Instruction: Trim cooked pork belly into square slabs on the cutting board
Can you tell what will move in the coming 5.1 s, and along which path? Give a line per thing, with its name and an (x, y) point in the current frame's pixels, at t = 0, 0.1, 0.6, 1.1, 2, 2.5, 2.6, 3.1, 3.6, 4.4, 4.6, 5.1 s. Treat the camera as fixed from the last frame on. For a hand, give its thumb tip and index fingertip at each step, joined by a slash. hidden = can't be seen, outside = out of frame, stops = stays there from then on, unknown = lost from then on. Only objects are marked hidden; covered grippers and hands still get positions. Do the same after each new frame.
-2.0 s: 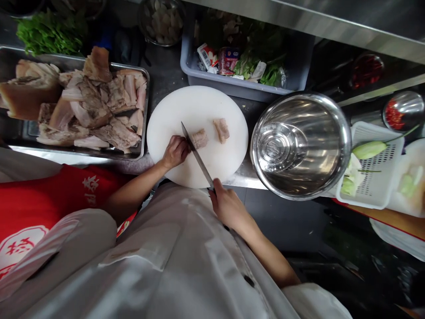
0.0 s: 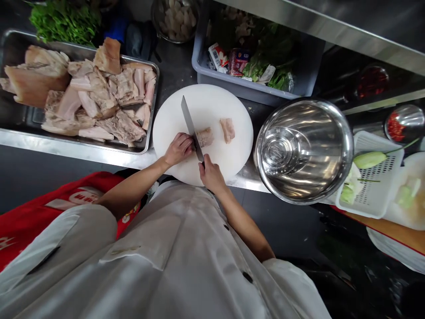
kitchen knife with black handle: (194, 136) (197, 141) (206, 165) (195, 142) (198, 149) (202, 160) (201, 157) (192, 137) (197, 147) (202, 165) (189, 136) (192, 145)
right hand: (205, 170)/(204, 166) (207, 173)/(207, 168) (210, 185)/(210, 180) (205, 175)/(205, 171) (206, 179)/(206, 175) (212, 186)/(211, 182) (210, 184)/(209, 180) (205, 174)/(204, 169) (207, 178)/(207, 174) (207, 184)/(206, 179) (202, 172)/(202, 169) (206, 181)/(206, 177)

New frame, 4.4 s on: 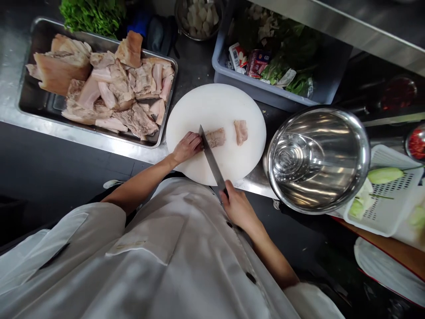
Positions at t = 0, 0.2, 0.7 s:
kitchen knife with black handle: (213, 163) (203, 133) (206, 142)
right hand: (216, 182)/(216, 177) (212, 170)/(212, 167) (217, 179)/(216, 175)

